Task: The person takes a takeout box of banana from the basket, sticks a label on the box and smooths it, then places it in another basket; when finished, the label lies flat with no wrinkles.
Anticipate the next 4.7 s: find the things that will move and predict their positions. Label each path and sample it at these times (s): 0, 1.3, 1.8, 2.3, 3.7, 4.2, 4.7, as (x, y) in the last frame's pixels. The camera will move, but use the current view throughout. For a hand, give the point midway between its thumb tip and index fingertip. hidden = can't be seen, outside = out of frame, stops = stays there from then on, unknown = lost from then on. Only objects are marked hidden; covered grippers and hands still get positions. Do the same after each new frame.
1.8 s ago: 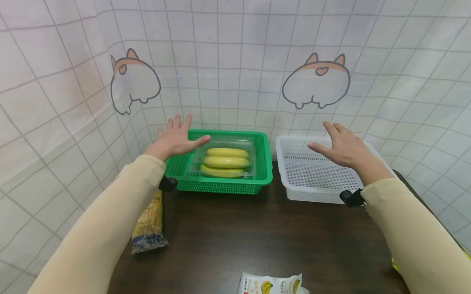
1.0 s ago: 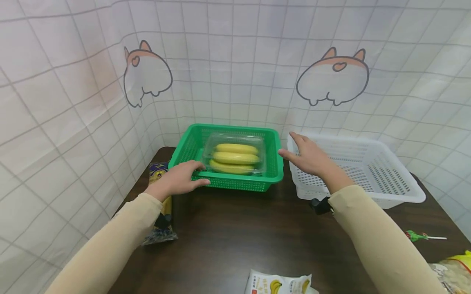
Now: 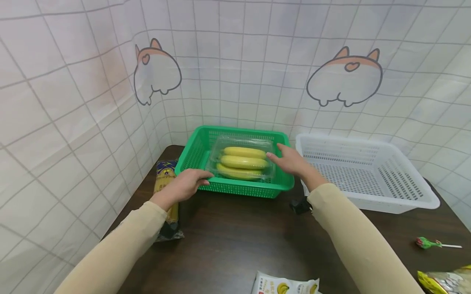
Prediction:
clear plastic box of bananas: (242, 160) (242, 167) (243, 168) (242, 168) (243, 163) (252, 146) (272, 132)
left hand: (212, 179) (212, 189) (212, 190) (212, 190) (213, 189) (214, 189) (215, 182)
right hand: (271, 148) (266, 158) (265, 161) (265, 162) (263, 153) (275, 140) (297, 129)

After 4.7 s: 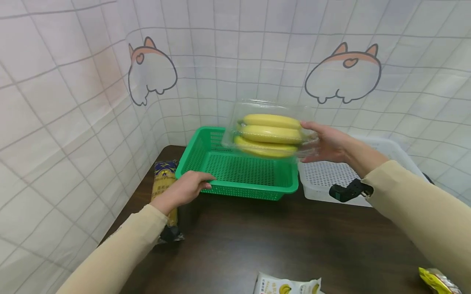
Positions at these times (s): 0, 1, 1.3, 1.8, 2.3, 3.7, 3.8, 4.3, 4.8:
clear plastic box of bananas: (270, 131) (294, 133) (285, 153) (271, 196) (272, 215) (276, 226) stops
green plastic basket: (238, 163) (237, 156) (236, 155) (239, 152) stops
left hand: (213, 182) (214, 171) (216, 171) (213, 205) (221, 188) (240, 206) stops
right hand: (296, 127) (322, 127) (314, 147) (301, 189) (298, 211) (303, 228) stops

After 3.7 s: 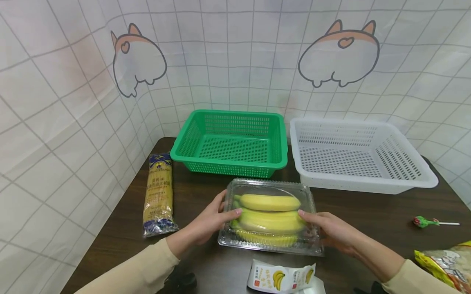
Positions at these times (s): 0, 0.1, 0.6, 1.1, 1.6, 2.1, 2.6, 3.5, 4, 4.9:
strip of label backing paper: (283, 278) (283, 278) (283, 278) (283, 278) (283, 278) (283, 278) (282, 278) (282, 275) (286, 266) (280, 262)
banana sticker label: (303, 276) (303, 276) (303, 276) (303, 276) (303, 276) (303, 276) (298, 278) (297, 278) (297, 259) (289, 224)
left hand: (234, 197) (234, 197) (234, 199) (232, 197) (227, 199) (254, 248) (246, 227) (271, 246) (284, 261) (278, 245)
right hand: (297, 217) (297, 217) (299, 218) (299, 216) (316, 205) (290, 261) (291, 264) (291, 271) (286, 253) (292, 211)

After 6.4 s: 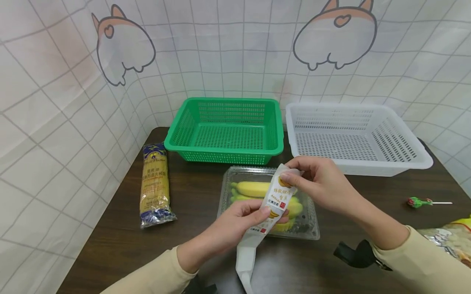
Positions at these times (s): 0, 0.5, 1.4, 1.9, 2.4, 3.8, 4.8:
strip of label backing paper: (254, 237) (263, 238) (263, 242) (263, 243) (261, 244) (258, 249) (259, 248)
banana sticker label: (280, 189) (275, 192) (270, 188) (263, 181) (261, 185) (262, 190) (265, 189)
left hand: (276, 204) (273, 208) (269, 209) (265, 201) (267, 203) (271, 206) (270, 210)
right hand: (278, 178) (272, 180) (273, 174) (263, 196) (263, 197) (265, 201) (270, 194)

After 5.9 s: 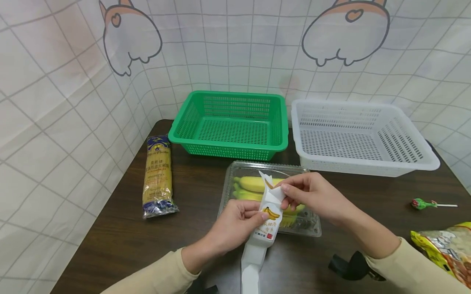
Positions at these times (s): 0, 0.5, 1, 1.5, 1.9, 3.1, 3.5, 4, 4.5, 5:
strip of label backing paper: (258, 243) (256, 245) (255, 248) (253, 248) (254, 248) (244, 256) (249, 254) (258, 246) (275, 252) (274, 254)
banana sticker label: (272, 185) (271, 190) (273, 190) (275, 190) (278, 188) (333, 154) (326, 161) (321, 162) (317, 168) (313, 171)
left hand: (269, 212) (268, 211) (269, 213) (269, 215) (271, 216) (258, 232) (263, 227) (257, 208) (250, 222) (239, 232)
right hand: (276, 189) (275, 196) (276, 198) (276, 196) (280, 193) (329, 157) (326, 161) (322, 161) (318, 168) (315, 171)

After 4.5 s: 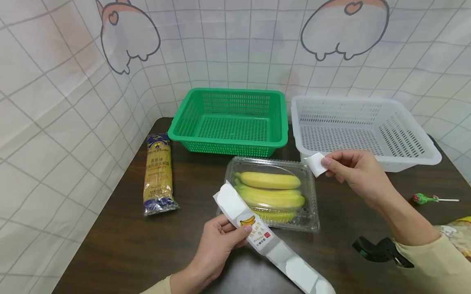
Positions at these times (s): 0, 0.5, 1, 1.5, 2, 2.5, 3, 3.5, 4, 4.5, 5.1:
strip of label backing paper: (274, 247) (274, 249) (288, 255) stops
banana sticker label: (316, 164) (313, 167) (312, 168) (310, 173) (293, 191) (291, 199) (289, 199) (288, 189) (288, 187) (286, 174) (282, 168)
left hand: (250, 219) (239, 228) (249, 252) (262, 261) (276, 193) (283, 197) (283, 195) (277, 182) (273, 179) (271, 174) (266, 167)
right hand: (318, 164) (315, 167) (315, 168) (313, 171) (296, 190) (295, 200) (293, 201) (296, 203) (298, 199) (297, 178) (293, 167)

